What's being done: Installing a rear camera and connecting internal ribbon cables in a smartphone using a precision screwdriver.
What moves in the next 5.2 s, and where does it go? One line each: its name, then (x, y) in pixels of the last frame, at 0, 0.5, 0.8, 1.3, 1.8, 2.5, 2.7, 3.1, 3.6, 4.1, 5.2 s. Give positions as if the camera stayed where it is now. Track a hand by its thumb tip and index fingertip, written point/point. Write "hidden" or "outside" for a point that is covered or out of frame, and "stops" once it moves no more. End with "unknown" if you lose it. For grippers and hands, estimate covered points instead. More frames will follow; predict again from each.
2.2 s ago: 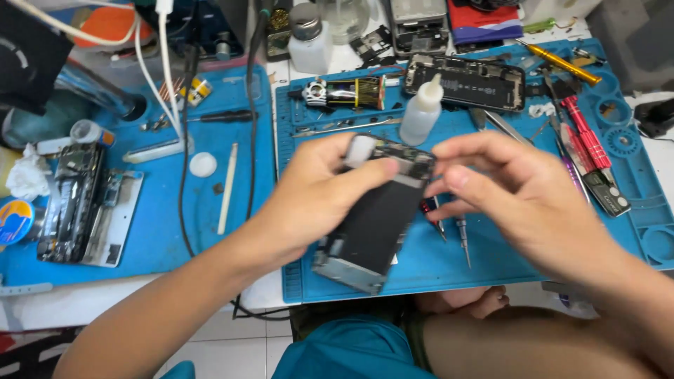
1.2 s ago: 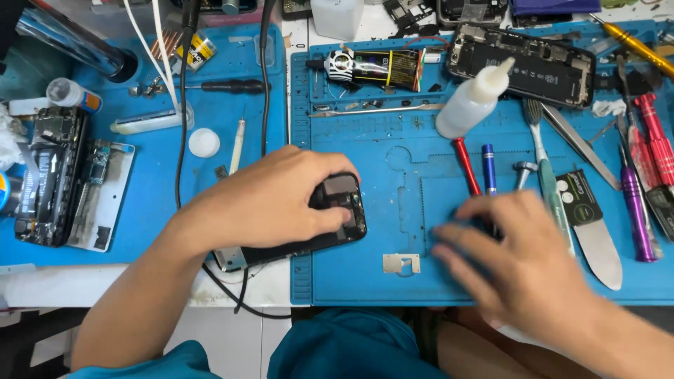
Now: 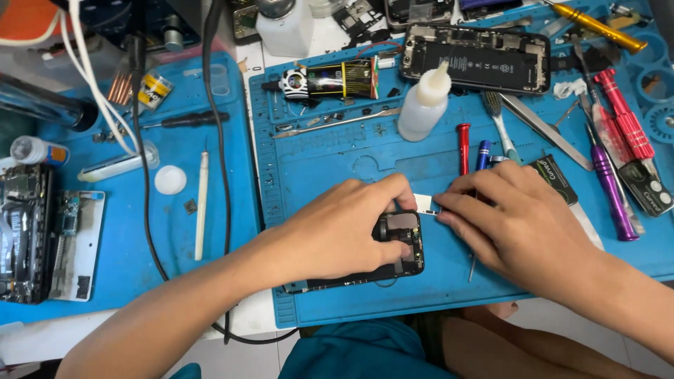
blue precision screwdriver: (481, 163) (481, 163) (481, 163) (469, 179) (456, 190) (479, 191) (489, 197) (505, 195) (513, 200) (592, 182) (507, 148)
left hand: (410, 251)/(407, 217) (414, 255)/(410, 208) (411, 259)/(409, 216) (409, 288)/(409, 217) (334, 155)/(325, 135) (358, 168)/(358, 160) (396, 217)/(410, 202) (449, 214)/(456, 212) (463, 222)/(463, 209) (478, 232)/(482, 215) (443, 219)/(447, 205)
right hand: (443, 219)/(439, 199) (479, 214)/(474, 185) (508, 176)/(498, 153) (475, 181)/(486, 192) (474, 192)/(462, 175) (470, 190)/(461, 181) (467, 191)/(460, 179) (466, 197)/(461, 189) (479, 202)/(466, 192) (525, 190)/(524, 113) (484, 195)/(551, 105)

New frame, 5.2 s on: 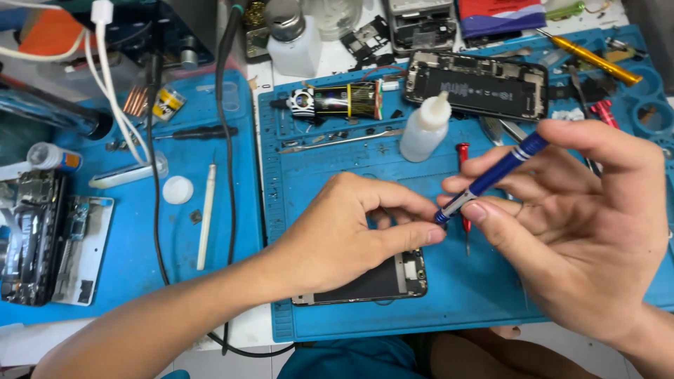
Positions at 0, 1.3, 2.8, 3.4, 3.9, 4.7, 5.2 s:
blue precision screwdriver: (493, 177) (454, 173) (465, 183) (465, 184) (459, 184) (451, 194) (483, 204)
left hand: (441, 237)/(445, 223) (363, 165)/(357, 162) (372, 207)/(380, 199) (373, 207)/(379, 199) (372, 205)/(376, 197) (371, 202)/(369, 199) (353, 234)/(353, 227)
right hand: (481, 215)/(544, 133) (455, 196)/(504, 153) (471, 199)/(530, 148) (470, 196)/(527, 145) (461, 200)/(521, 161) (446, 204)/(516, 178) (483, 228)/(520, 168)

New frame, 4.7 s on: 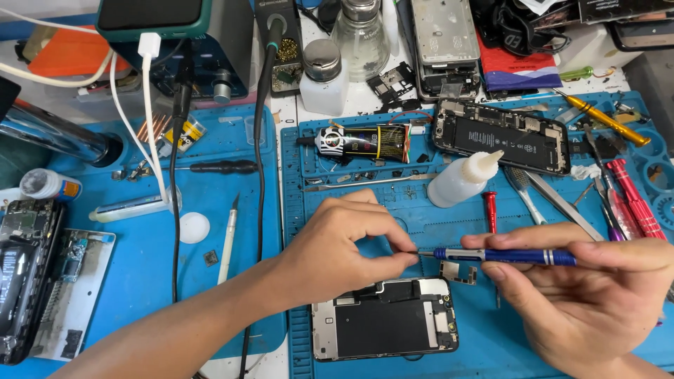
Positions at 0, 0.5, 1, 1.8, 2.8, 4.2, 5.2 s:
blue precision screwdriver: (503, 256) (532, 265) (515, 294) (510, 291) (507, 302) (506, 324) (502, 329)
left hand: (415, 257)/(413, 255) (395, 291)/(397, 285) outside/(437, 337) outside/(438, 332) outside/(440, 332) stops
right hand: (495, 264)/(583, 249) (529, 288)/(578, 235) (515, 313)/(550, 274) (510, 310)/(547, 270) (500, 328)/(550, 291) (498, 355)/(489, 295) (535, 334)/(484, 325)

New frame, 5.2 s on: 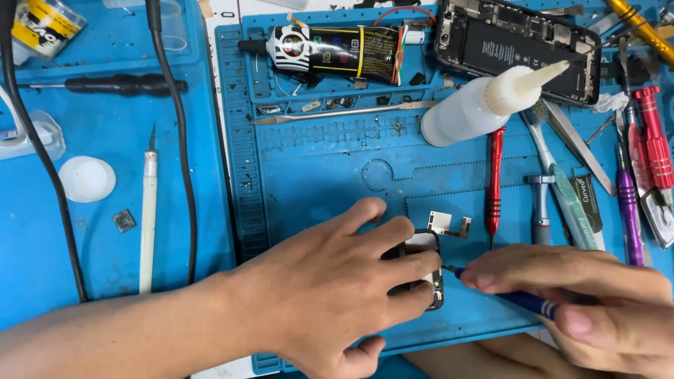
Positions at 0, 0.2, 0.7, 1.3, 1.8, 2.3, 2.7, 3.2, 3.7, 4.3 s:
blue precision screwdriver: (508, 294) (506, 293) (508, 288) (551, 263) (522, 254) (517, 251) (513, 249) (513, 257) (519, 250) (526, 248)
left hand: (383, 347)/(425, 292) (387, 346)/(427, 291) (384, 340)/(428, 288) (382, 338)/(410, 291) (381, 336)/(415, 289) (381, 336)/(418, 288) (385, 338)/(416, 287) (390, 345)/(425, 291) (391, 349)/(426, 292) (384, 345)/(428, 297)
right hand: (553, 305)/(483, 286) (542, 317)/(477, 282) (553, 307)/(495, 278) (534, 286)/(631, 229) (508, 271)/(575, 235) (504, 270)/(568, 230) (495, 267)/(526, 235) (494, 276)/(527, 250) (497, 270)/(540, 237) (509, 265)/(556, 221)

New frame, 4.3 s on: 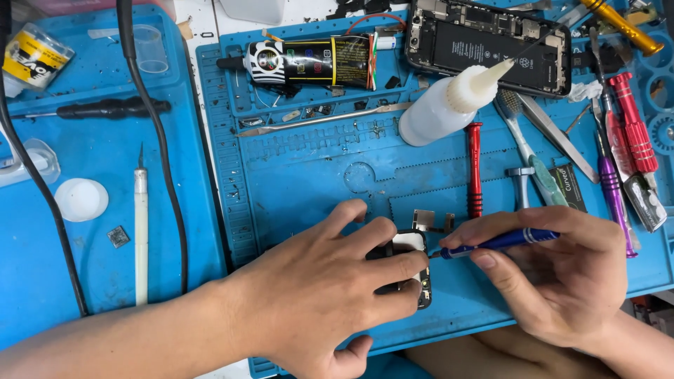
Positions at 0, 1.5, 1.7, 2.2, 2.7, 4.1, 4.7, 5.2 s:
blue precision screwdriver: (498, 242) (477, 287) (479, 288) (478, 285) (481, 278) (496, 202) (480, 190) (480, 190)
gray precision screwdriver: (521, 192) (521, 192) (521, 192) (521, 192) (521, 192) (521, 192) (519, 226) (608, 257)
left hand: (368, 346)/(409, 296) (363, 343)/(395, 295) (361, 342)/(403, 289) (364, 336)/(397, 292) (330, 162)/(328, 171) (350, 165)/(338, 168) (379, 224)/(375, 235) (403, 288)/(420, 269)
right hand: (484, 260)/(523, 214) (457, 289)/(433, 260) (460, 293)/(436, 264) (460, 287)/(432, 259) (465, 290)/(429, 254) (490, 202)/(489, 161) (520, 254)/(524, 197) (560, 291)/(546, 251)

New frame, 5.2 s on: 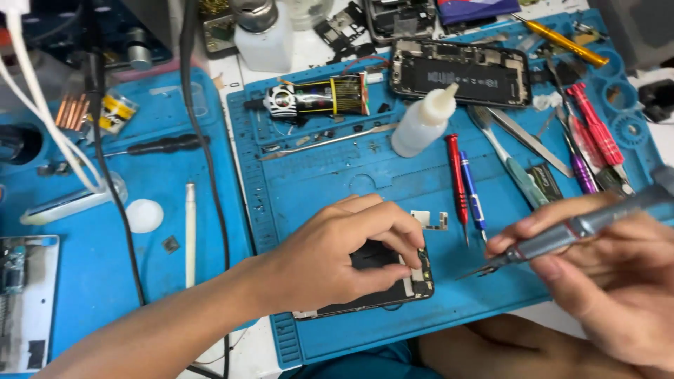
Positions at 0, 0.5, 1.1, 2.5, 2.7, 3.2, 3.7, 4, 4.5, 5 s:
gray precision screwdriver: (574, 230) (532, 265) (529, 267) (508, 250) (499, 239) (479, 231) (478, 259) (475, 257) (478, 274) (482, 268)
left hand: (409, 269)/(420, 249) (409, 267)/(422, 232) (403, 263)/(418, 225) (402, 277)/(401, 253) (399, 301)/(399, 270) (397, 300)/(408, 267) (390, 300)/(407, 267) (390, 302)/(410, 265) (390, 302)/(411, 265) (350, 180)/(351, 178)
right hand: (538, 261)/(524, 229) (494, 272)/(484, 250) (481, 274)/(468, 250) (467, 267)/(476, 235) (459, 259)/(466, 228) (452, 251)/(521, 217) (475, 284)/(475, 258) (481, 295)/(483, 269) (492, 264)/(451, 262) (511, 271)/(451, 260)

